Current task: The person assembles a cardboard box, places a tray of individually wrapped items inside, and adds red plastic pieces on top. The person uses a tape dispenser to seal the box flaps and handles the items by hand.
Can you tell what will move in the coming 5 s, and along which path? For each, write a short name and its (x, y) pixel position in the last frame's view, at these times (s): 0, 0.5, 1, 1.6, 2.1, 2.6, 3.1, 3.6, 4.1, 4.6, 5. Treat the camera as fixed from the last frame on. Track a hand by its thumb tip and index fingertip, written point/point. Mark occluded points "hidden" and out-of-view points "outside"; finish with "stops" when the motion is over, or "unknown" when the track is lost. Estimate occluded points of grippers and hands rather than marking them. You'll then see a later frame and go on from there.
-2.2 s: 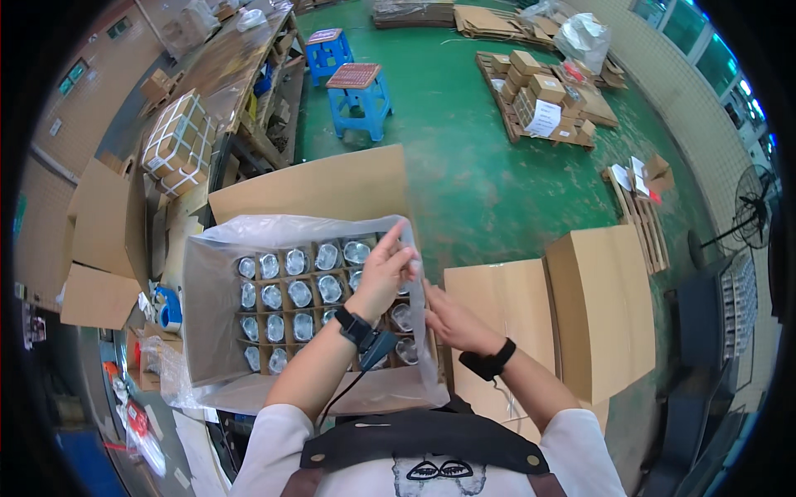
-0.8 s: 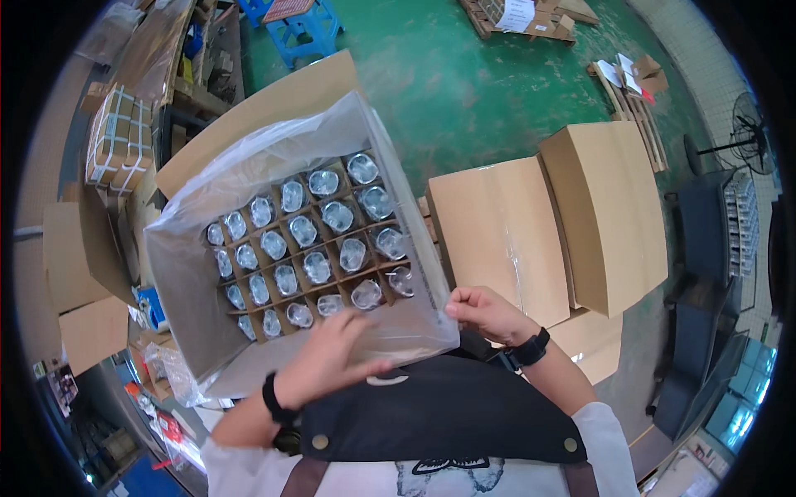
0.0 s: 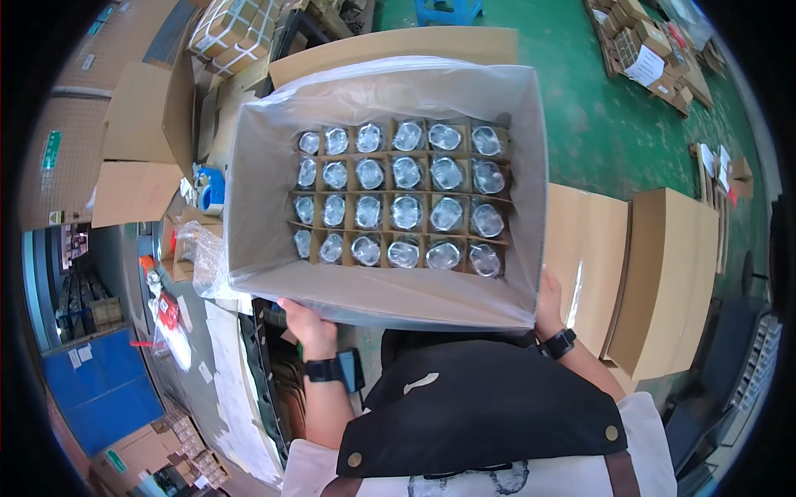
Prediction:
left hand: (282, 297)/(301, 283) (226, 328)/(251, 323) (430, 271)/(432, 273) (433, 274)/(430, 273) (437, 251)/(436, 248) (444, 250)/(444, 236) (460, 229)/(465, 229) (481, 267)/(481, 263) (484, 265)/(479, 257) (474, 267)/(468, 261) (475, 242)/(474, 240)
right hand: (544, 267)/(527, 272) (655, 248)/(645, 254) (455, 262)/(460, 264) (476, 276)/(478, 277) (476, 255)/(478, 241) (452, 288)/(453, 291) (501, 267)/(502, 270) (509, 279)/(509, 280) (503, 275)/(505, 276) (501, 261)/(501, 258) (504, 230)/(504, 232)

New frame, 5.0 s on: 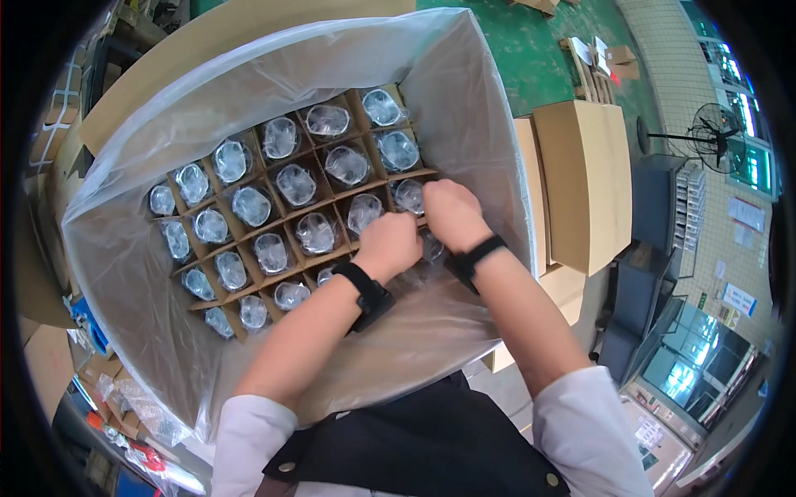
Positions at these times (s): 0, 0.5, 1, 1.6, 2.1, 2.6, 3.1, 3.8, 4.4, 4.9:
left hand: (412, 236)/(407, 232) (405, 207)/(405, 204) (414, 211)/(405, 198) (422, 208)/(391, 175) (411, 209)/(397, 184) (377, 149)/(378, 142) (391, 163)/(393, 154) (374, 140)/(365, 130) (388, 122)/(376, 127) (385, 127)/(379, 121)
right hand: (438, 208)/(437, 209) (450, 213)/(451, 197) (451, 215)/(451, 214) (453, 203)/(460, 195) (455, 205)/(456, 206) (417, 139)/(416, 142) (427, 170)/(435, 163) (415, 153)/(416, 148) (423, 165)/(424, 161) (443, 148)/(445, 143)

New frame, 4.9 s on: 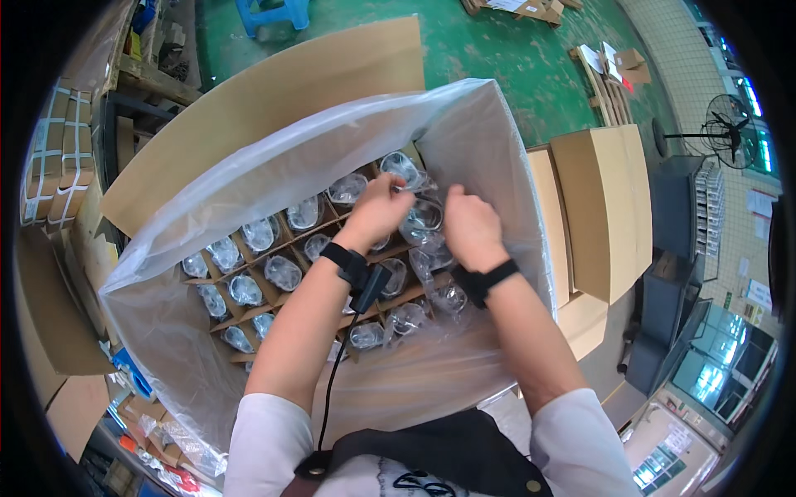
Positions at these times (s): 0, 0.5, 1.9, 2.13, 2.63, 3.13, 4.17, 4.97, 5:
left hand: (401, 193)/(395, 185) (388, 179)/(384, 172) (367, 158)/(364, 156) (341, 183)/(335, 178) (338, 194)/(335, 191) (340, 193)/(338, 189) (346, 185)/(340, 192) (297, 214)/(294, 213) (296, 215)/(294, 215)
right hand: (458, 212)/(461, 205) (411, 173)/(408, 167) (432, 193)/(426, 189) (435, 188)/(427, 183) (360, 186)/(362, 189) (364, 185)/(370, 185) (355, 214)/(352, 200) (316, 221)/(311, 216) (316, 220)/(311, 214)

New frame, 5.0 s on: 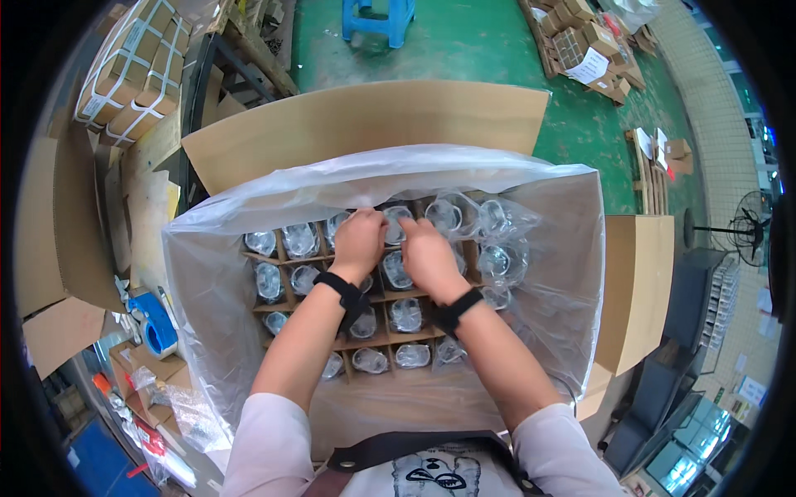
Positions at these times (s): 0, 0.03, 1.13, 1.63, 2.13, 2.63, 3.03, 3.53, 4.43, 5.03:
left hand: (383, 225)/(380, 224) (384, 227)/(382, 226) (388, 220)/(377, 214) (374, 233)/(354, 213) (439, 304)/(436, 283) (441, 292)/(442, 281) (447, 291)/(439, 268) (454, 277)/(439, 260) (376, 258)/(373, 257) (397, 281)/(392, 271)
right hand: (407, 238)/(402, 232) (405, 237)/(400, 230) (420, 234)/(426, 214) (454, 197)/(458, 199) (452, 270)/(454, 264) (463, 288)/(471, 285) (460, 271)/(467, 266) (485, 266)/(488, 257) (427, 297)/(426, 295) (419, 284)/(426, 283)

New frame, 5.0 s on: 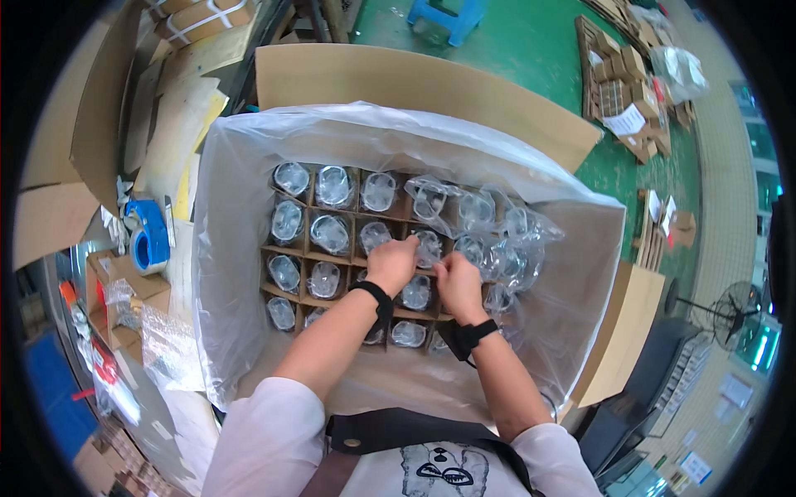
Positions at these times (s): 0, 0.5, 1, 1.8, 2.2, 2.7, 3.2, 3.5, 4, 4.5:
left hand: (414, 258)/(411, 247) (406, 256)/(403, 247) (416, 249)/(417, 239) (371, 258)/(364, 254) (379, 248)/(370, 238) (364, 251)/(361, 237) (357, 268)/(355, 250) (375, 246)/(368, 225) (359, 193)/(357, 189) (365, 205)/(366, 196)
right hand: (437, 265)/(443, 266) (429, 268)/(437, 265) (449, 279)/(454, 288) (383, 269)/(382, 261) (400, 268)/(406, 269) (384, 248)/(389, 246) (419, 225)/(424, 226) (397, 266)/(398, 262) (388, 192)/(389, 193) (403, 209)/(408, 205)

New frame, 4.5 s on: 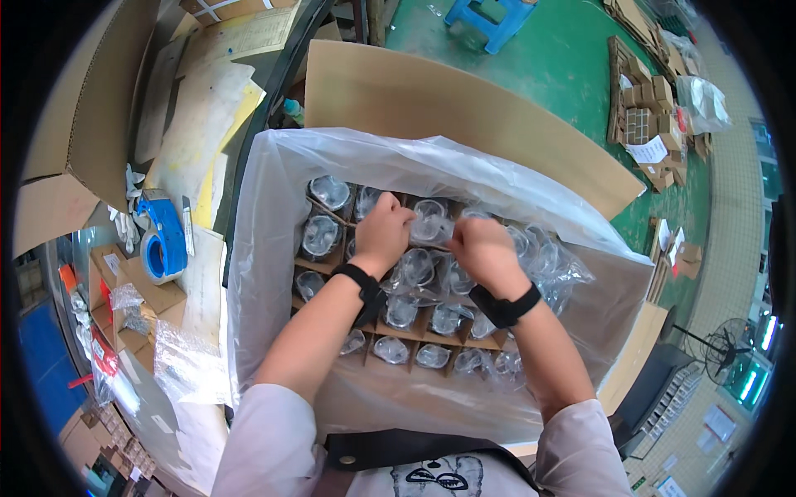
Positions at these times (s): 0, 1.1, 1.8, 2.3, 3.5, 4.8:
left hand: (412, 226)/(413, 217) (375, 204)/(367, 206) (363, 208)/(347, 202) (371, 227)/(349, 205) (364, 259)/(362, 255) (332, 235)/(323, 226)
right hand: (454, 239)/(459, 235) (401, 209)/(402, 203) (597, 436)/(598, 412) (542, 255)/(486, 149) (400, 258)/(396, 253) (425, 247)/(425, 244)

